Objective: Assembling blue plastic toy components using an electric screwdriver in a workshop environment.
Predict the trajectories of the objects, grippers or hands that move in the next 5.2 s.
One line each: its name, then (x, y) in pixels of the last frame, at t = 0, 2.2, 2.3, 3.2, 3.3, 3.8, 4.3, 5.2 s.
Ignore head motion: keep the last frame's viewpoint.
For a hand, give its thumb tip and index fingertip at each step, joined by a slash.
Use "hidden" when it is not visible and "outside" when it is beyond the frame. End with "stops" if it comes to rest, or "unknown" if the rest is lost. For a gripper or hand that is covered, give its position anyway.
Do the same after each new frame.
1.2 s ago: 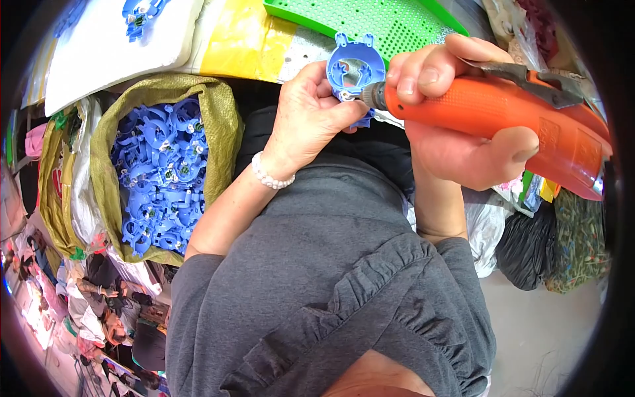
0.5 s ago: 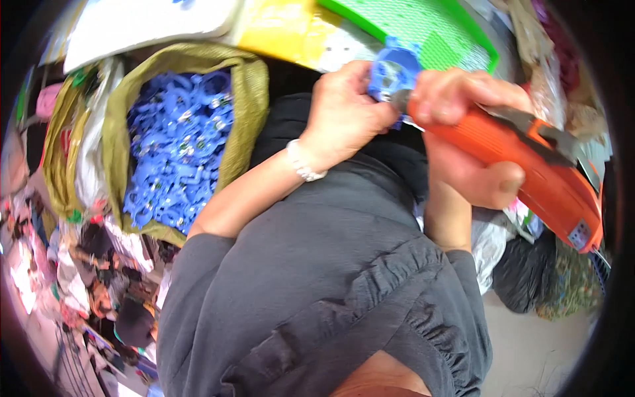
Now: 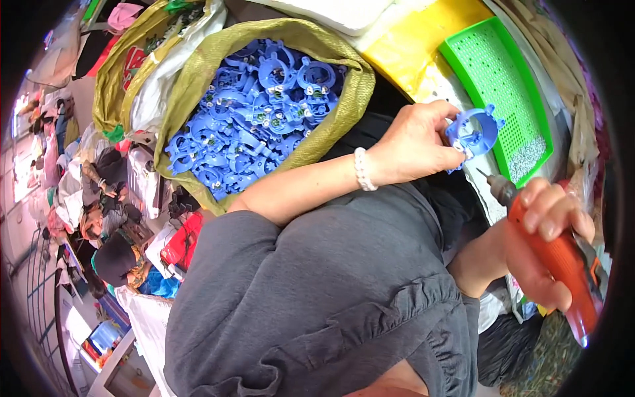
orange electric screwdriver: (554, 258) (586, 155) (585, 155) (572, 154) (574, 152) (573, 164) (577, 209) (559, 232)
blue plastic toy shell: hidden outside outside (490, 126) (489, 123) (484, 128) stops
left hand: (459, 157)/(463, 123) outside outside (474, 138)/(471, 116) (473, 137)/(471, 114) (469, 150)/(470, 123) (472, 151)/(471, 120) (472, 153)/(472, 128)
right hand: (546, 330)/(587, 214) (584, 149)/(571, 111) (583, 149)/(569, 110) (574, 201)/(577, 150) (585, 165)/(560, 110) (578, 201)/(582, 154) (576, 306)/(597, 163) (545, 296)/(562, 172)

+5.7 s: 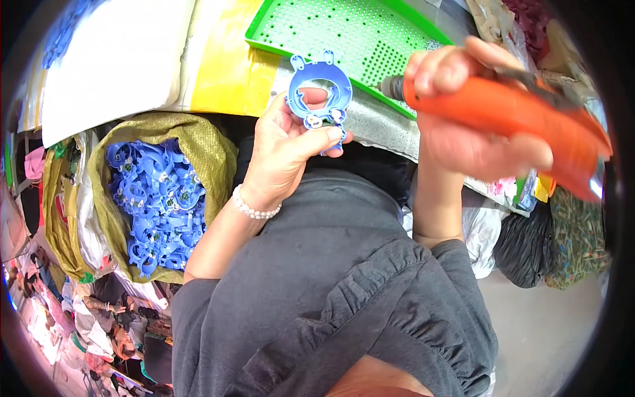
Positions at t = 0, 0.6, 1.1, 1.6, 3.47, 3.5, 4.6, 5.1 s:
orange electric screwdriver: (501, 114) (467, 56) (474, 62) (491, 83) (475, 177) (476, 176) (502, 169) (475, 142)
blue plastic toy shell: (319, 99) (320, 103) (321, 103) (322, 104) (333, 103) (333, 104) (240, 109) (151, 178)
right hand: (551, 200)/(483, 37) (492, 73)/(416, 11) (506, 93)/(427, 16) (534, 148)/(453, 18) (523, 257)/(468, 96) (523, 256)/(466, 95) (549, 243)/(517, 107) (513, 190)/(442, 67)

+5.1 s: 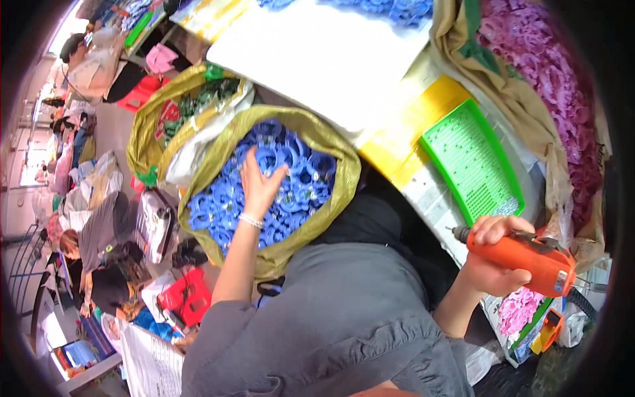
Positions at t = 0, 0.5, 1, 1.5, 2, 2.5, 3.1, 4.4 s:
orange electric screwdriver: (518, 258) (532, 245) (537, 231) (536, 235) (551, 201) (541, 200) (539, 201) (526, 250)
blue plastic toy shell: hidden outside outside (287, 2) (415, 155) (454, 200) stops
left hand: (285, 168)/(254, 148) (293, 58)/(276, 39) outside outside/(282, 3) (381, 148)/(406, 161) (431, 202)/(436, 203) (442, 216)/(445, 191) (448, 222)/(446, 195)
right hand: (528, 289)/(518, 214) (538, 267)/(526, 206) (540, 249)/(529, 199) (541, 248)/(533, 200) (551, 199)/(537, 165) (553, 209)/(530, 168) (547, 230)/(541, 189) (540, 333)/(535, 209)

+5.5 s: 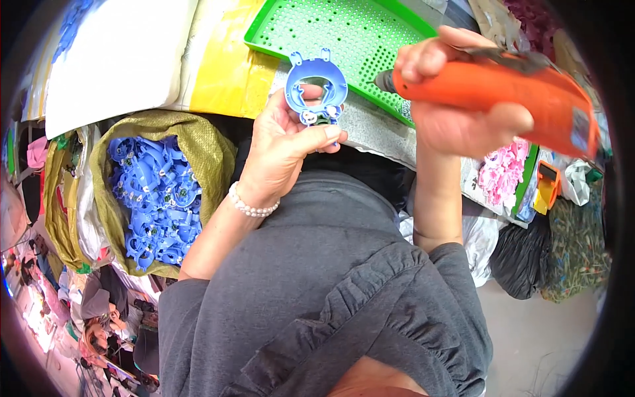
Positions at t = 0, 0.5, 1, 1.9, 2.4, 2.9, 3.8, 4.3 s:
orange electric screwdriver: (493, 94) (472, 73) (473, 70) (492, 161) (461, 180) (454, 193) (473, 184) (494, 157)
blue plastic toy shell: (316, 96) (316, 99) (317, 99) (334, 103) (336, 108) (331, 107) (156, 179) hidden
left hand: (335, 127)/(320, 92) (335, 127)/(323, 95) (337, 127)/(325, 96) (348, 137)/(335, 105) (351, 141)/(333, 114) (357, 140)/(339, 116) (171, 197)/(133, 174) (94, 122)/(85, 118)
right hand: (537, 158)/(454, 28) (510, 110)/(421, 24) (509, 103)/(422, 22) (544, 284)/(516, 79) (533, 265)/(449, 91) (497, 269)/(415, 137) (520, 244)/(443, 103) (519, 207)/(455, 88)

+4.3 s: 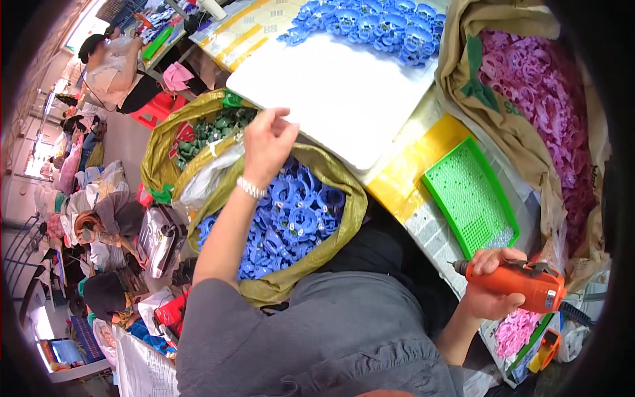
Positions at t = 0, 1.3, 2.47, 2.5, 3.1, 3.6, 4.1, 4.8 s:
orange electric screwdriver: (516, 282) (533, 266) (521, 247) (521, 246) (519, 245) (524, 263) (508, 273) (498, 286)
blue plastic toy shell: (296, 36) (323, 97) (450, 227) (449, 227) (448, 228) (447, 229) stops
left hand: (294, 125)/(288, 114) (313, 97)/(317, 92) (434, 250)/(439, 222) (434, 250)/(439, 222) (434, 252)/(438, 229) (437, 255)/(441, 228) (438, 255)/(440, 229) (441, 257)/(441, 231)
right hand: (522, 308)/(510, 247) (541, 297)/(526, 232) (531, 277)/(508, 213) (531, 277)/(507, 213) (528, 273)/(507, 213) (544, 318)/(533, 225) (526, 335)/(517, 233) (494, 338)/(499, 251)

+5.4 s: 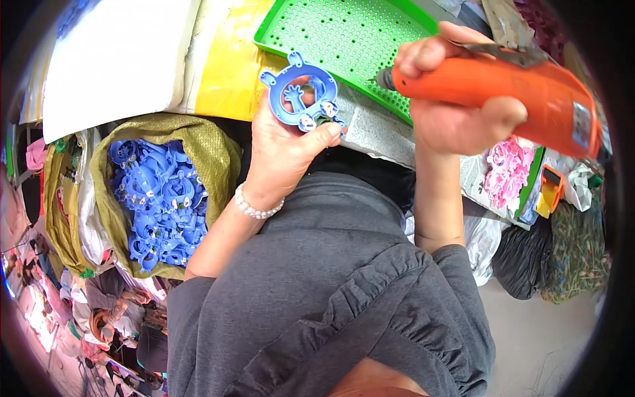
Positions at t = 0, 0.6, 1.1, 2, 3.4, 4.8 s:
orange electric screwdriver: (496, 92) (484, 93) (492, 98) (467, 207) (487, 181) (484, 176)
blue plastic toy shell: (305, 97) (305, 95) (309, 95) (339, 111) (256, 128) (122, 213)
left hand: (339, 126)/(313, 83) (340, 121)/(315, 80) (342, 124)/(319, 83) (361, 146)/(343, 107) (232, 99)/(284, 80) (99, 217)/(116, 199)
right hand: (534, 152)/(452, 25) (523, 144)/(438, 31) (530, 154)/(453, 36) (522, 306)/(447, 105) (532, 255)/(494, 114) (519, 214)/(464, 112)

